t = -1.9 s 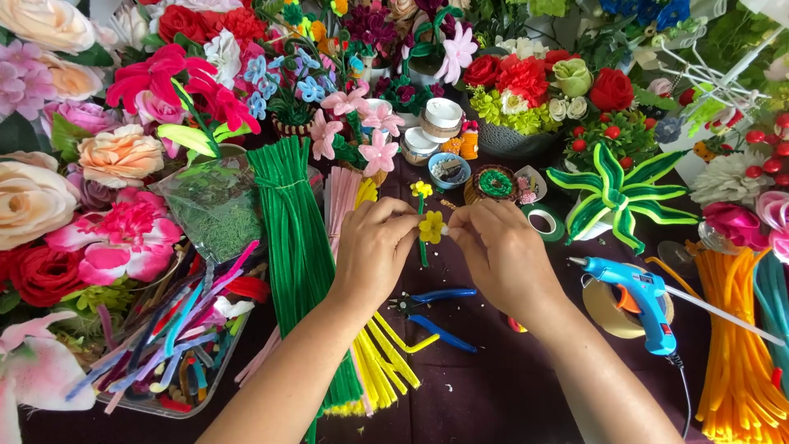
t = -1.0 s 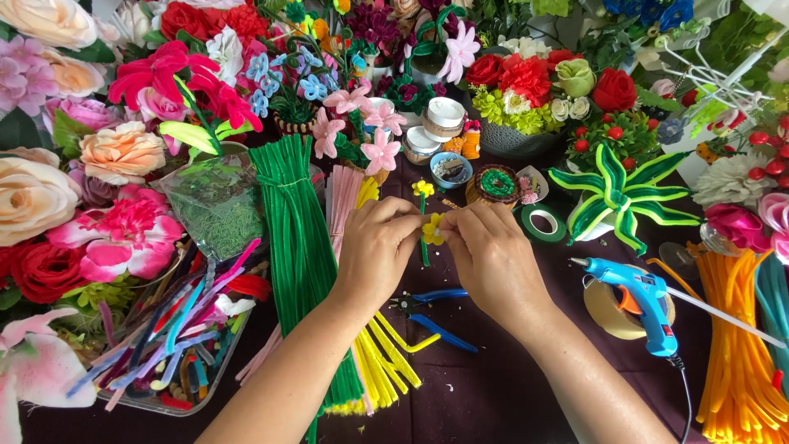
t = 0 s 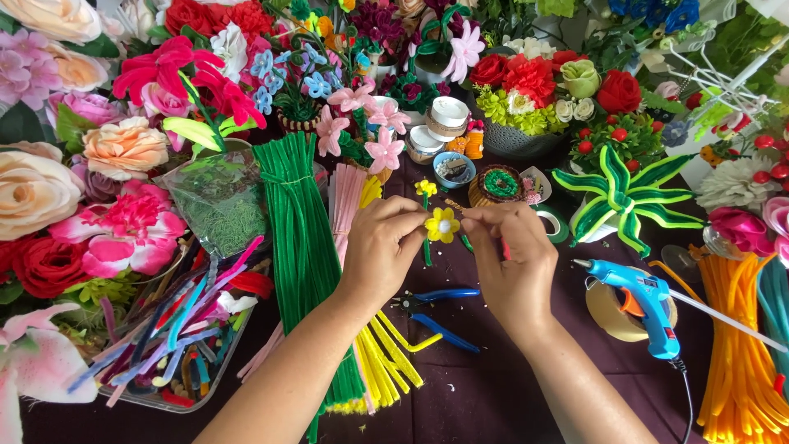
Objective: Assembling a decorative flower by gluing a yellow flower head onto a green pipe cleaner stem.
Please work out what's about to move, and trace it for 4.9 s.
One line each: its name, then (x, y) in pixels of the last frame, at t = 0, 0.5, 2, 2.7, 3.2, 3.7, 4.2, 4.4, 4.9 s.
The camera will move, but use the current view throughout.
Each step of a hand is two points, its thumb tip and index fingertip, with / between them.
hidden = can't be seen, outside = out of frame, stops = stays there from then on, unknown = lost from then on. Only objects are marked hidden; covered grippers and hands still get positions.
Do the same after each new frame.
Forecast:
yellow pipe cleaner flower with white center: (441, 224) (439, 224) (434, 226) (437, 219) (433, 226) (432, 227) (431, 221) (423, 210) (436, 218)
left hand: (422, 226)/(434, 224) (421, 225)/(433, 224) (441, 237)/(439, 216) (442, 232)/(438, 212) (437, 237)/(440, 220) (445, 236)/(443, 224) (428, 227)/(431, 210) (428, 216)/(429, 203) (439, 231)/(439, 215)
right hand: (465, 216)/(473, 231) (461, 219)/(461, 227) (448, 229)/(447, 233) (446, 232)/(445, 236) (446, 230)/(442, 232) (445, 226)/(446, 232) (420, 248)/(417, 255) (498, 217)/(494, 220) (443, 223)/(442, 211)

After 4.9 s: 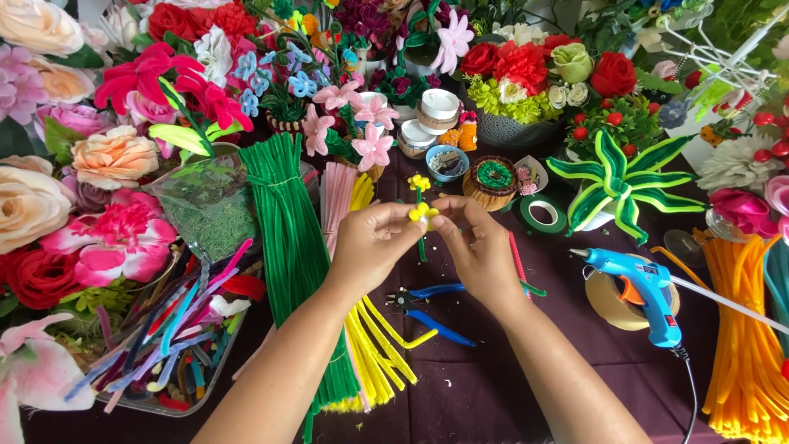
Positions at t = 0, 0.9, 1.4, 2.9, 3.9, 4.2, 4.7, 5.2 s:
yellow pipe cleaner flower with white center: (423, 213) (423, 213) (422, 216) (403, 192) (405, 196) (404, 194) (397, 189) (451, 154)
left hand: (426, 226)/(426, 209) (427, 225)/(425, 206) (420, 221)/(420, 206) (413, 205)/(409, 202) (412, 210)/(407, 208) (418, 211)/(410, 210) (413, 204)/(402, 205) (392, 189)/(385, 167)
right hand: (430, 218)/(430, 206) (426, 222)/(423, 225) (435, 224)/(429, 196) (415, 229)/(411, 217) (409, 231)/(400, 229) (413, 231)/(400, 237) (417, 230)/(411, 216) (452, 207)/(447, 209)

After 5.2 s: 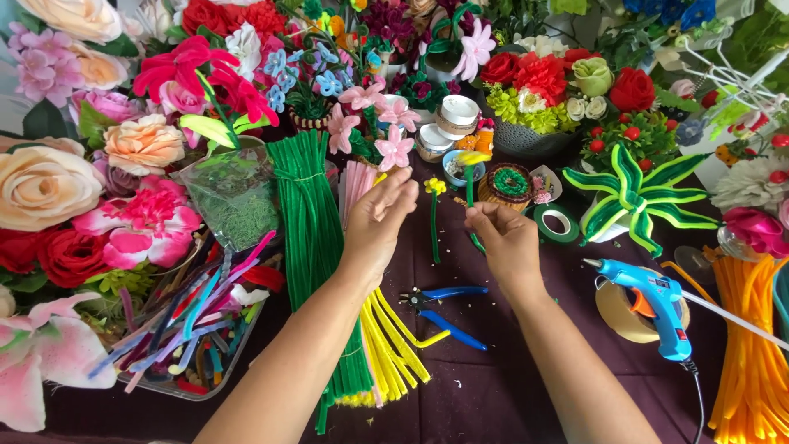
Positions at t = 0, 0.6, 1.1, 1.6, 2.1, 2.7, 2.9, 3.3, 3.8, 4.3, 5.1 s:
plain yellow pipe cleaner flower: (435, 186) (435, 186) (455, 177) (444, 216) (412, 168) (432, 178) (433, 180) (434, 183) (433, 186) (440, 201) (451, 211)
short bent white pipe cleaner: (249, 296) (249, 296) (249, 296) (249, 296) (249, 296) (249, 296) (249, 296) (232, 309) (235, 271) (248, 279) (215, 277)
bunch of multicolored pipe cleaner scraps: (191, 308) (191, 308) (191, 308) (191, 308) (191, 308) (136, 315) (131, 327) (131, 327) (131, 327) (131, 327) (165, 328)
left hand: (417, 188)/(409, 167) (406, 186)/(407, 167) (448, 217)/(435, 184) (445, 218)/(443, 212) (418, 182)/(416, 178) (431, 195)/(429, 183) (431, 196)/(429, 189) (432, 199)/(431, 192) (431, 201)/(429, 194) (440, 214)/(438, 224) (446, 229)/(445, 220)
right hand: (471, 211)/(466, 212) (424, 213)/(437, 209) (452, 206)/(453, 205) (445, 219)/(442, 217) (473, 208)/(478, 196) (240, 283)/(196, 283) (236, 283)/(205, 291) (220, 298)/(213, 303) (205, 263)/(186, 264) (219, 268)/(210, 264) (241, 341)/(193, 291)

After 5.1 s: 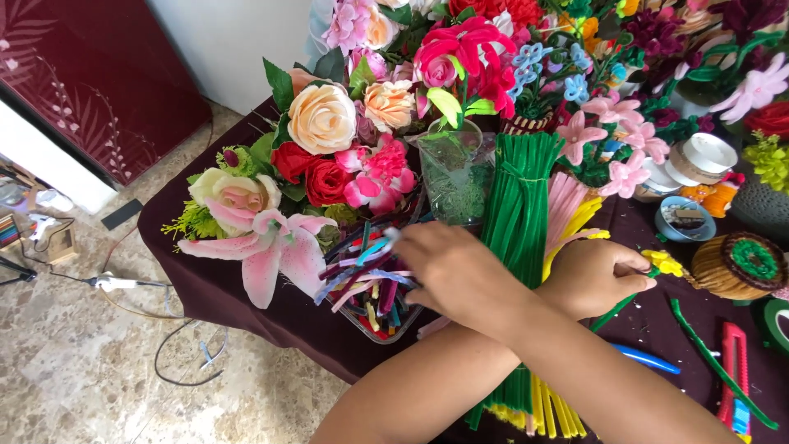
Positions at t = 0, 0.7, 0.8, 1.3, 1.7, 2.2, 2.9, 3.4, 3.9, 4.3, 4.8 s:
plain yellow pipe cleaner flower: (662, 263) (665, 263) (666, 263) (667, 263) (669, 265) (670, 263) (668, 262) (672, 264) (678, 266) (669, 265) (669, 264)
bunch of multicolored pipe cleaner scraps: (367, 265) (354, 261) (357, 262) (360, 250) (358, 254) (376, 248) (373, 252) (365, 253) (367, 256) (366, 252) (363, 258)
left hand: (653, 281)/(648, 269) (652, 282)/(651, 268) (652, 282)/(652, 267) (653, 281)/(655, 268) (654, 284)/(656, 269) (656, 282)/(655, 266) (652, 280)/(655, 268) (657, 283)/(661, 267) (663, 287)/(665, 271) (653, 283)/(656, 268) (651, 285)/(655, 269)
right hand: (410, 303)/(393, 243) (403, 279)/(377, 264) (406, 279)/(377, 265) (388, 246)/(380, 240) (398, 242)/(375, 228) (429, 273)/(374, 279) (413, 283)/(408, 293) (414, 259)/(392, 248) (405, 241)/(395, 242) (393, 225)/(366, 201) (401, 286)/(391, 273)

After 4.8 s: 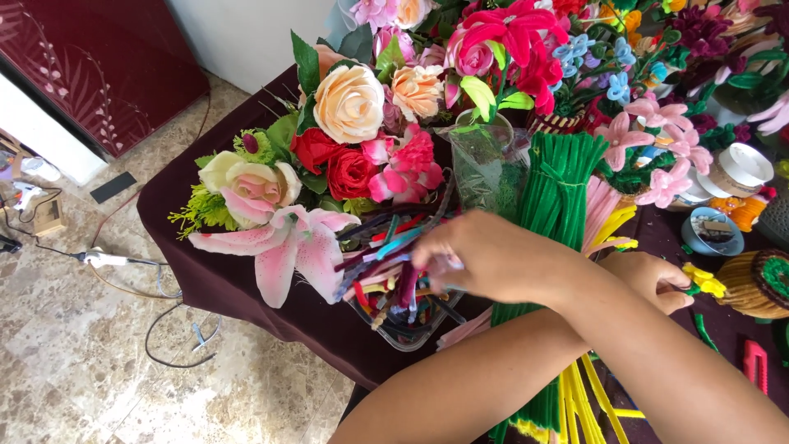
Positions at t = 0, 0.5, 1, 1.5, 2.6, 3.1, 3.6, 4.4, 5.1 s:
plain yellow pipe cleaner flower: (704, 280) (703, 280) (703, 282) (710, 285) (698, 283) (703, 282) (702, 278) (694, 172) (719, 213)
bunch of multicolored pipe cleaner scraps: (390, 259) (390, 297) (411, 303) (421, 293) (422, 303) (425, 301) (416, 301) (416, 280) (416, 280)
bundle of green pipe cleaners: (552, 222) (552, 222) (552, 222) (552, 222) (552, 222) (552, 222) (552, 222) (540, 317) (579, 302)
bundle of yellow pipe cleaners: (582, 395) (582, 395) (582, 395) (582, 395) (582, 395) (582, 395) (582, 395) (582, 395) (631, 388)
bundle of pink pipe cleaners: (599, 206) (599, 206) (599, 206) (599, 206) (599, 206) (599, 206) (599, 206) (537, 289) (490, 351)
left hand: (685, 301)/(686, 283) (685, 298)/(686, 284) (687, 297)/(684, 291) (692, 299)/(693, 282) (683, 296)/(658, 308) (686, 297)/(686, 284) (690, 296)/(689, 282) (690, 209)/(688, 192) (707, 248)/(705, 231)
right hand: (429, 291)/(417, 275) (434, 286)/(404, 256) (464, 325)/(446, 295) (421, 212)/(419, 220) (471, 326)/(443, 300) (472, 331)/(447, 302) (504, 331)/(458, 283) outside/(499, 402) outside/(565, 404)

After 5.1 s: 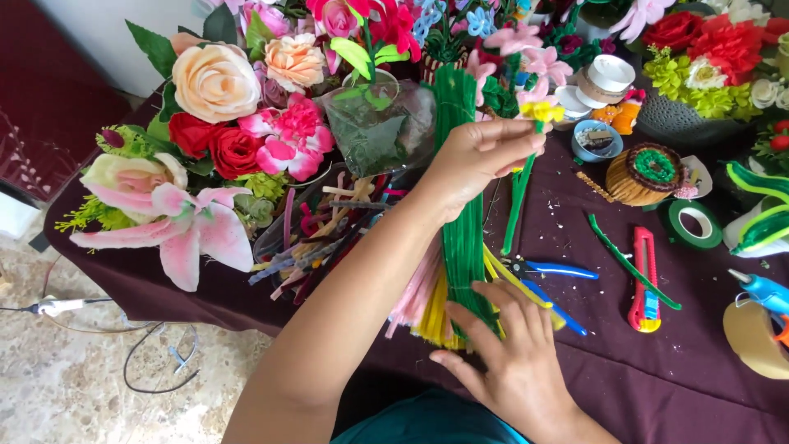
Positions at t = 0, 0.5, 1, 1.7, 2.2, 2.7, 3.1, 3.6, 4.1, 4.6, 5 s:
plain yellow pipe cleaner flower: (541, 112) (545, 121) (546, 133) (539, 140) (541, 142) (557, 147) (606, 165) (610, 219) stops
long white pipe cleaner: hidden hidden hidden hidden (412, 338) (481, 304) (536, 278) (602, 245) (588, 231) (601, 248) (696, 277)
bundle of green pipe cleaners: (464, 222) (460, 231) (449, 231) (447, 195) (455, 206) stops
bundle of yellow pipe cleaners: (493, 277) (499, 291) (492, 294) (500, 300) stops
bundle of pink pipe cleaners: (417, 290) (486, 122) (482, 128) (490, 139) stops
left hand: (537, 145)/(542, 133) (537, 155)/(541, 134) (538, 164)/(540, 145) (537, 168)/(538, 150) (540, 168)/(540, 151) (551, 171)/(544, 152) (585, 191)/(583, 175) (611, 194)/(582, 215) (652, 189)/(646, 182) (676, 210)/(685, 209) (715, 290)/(723, 307)
right hand: (434, 353)/(450, 307) (398, 328)/(420, 324) (404, 328)/(405, 324) (427, 329)/(413, 319) (434, 379)/(407, 370) unknown

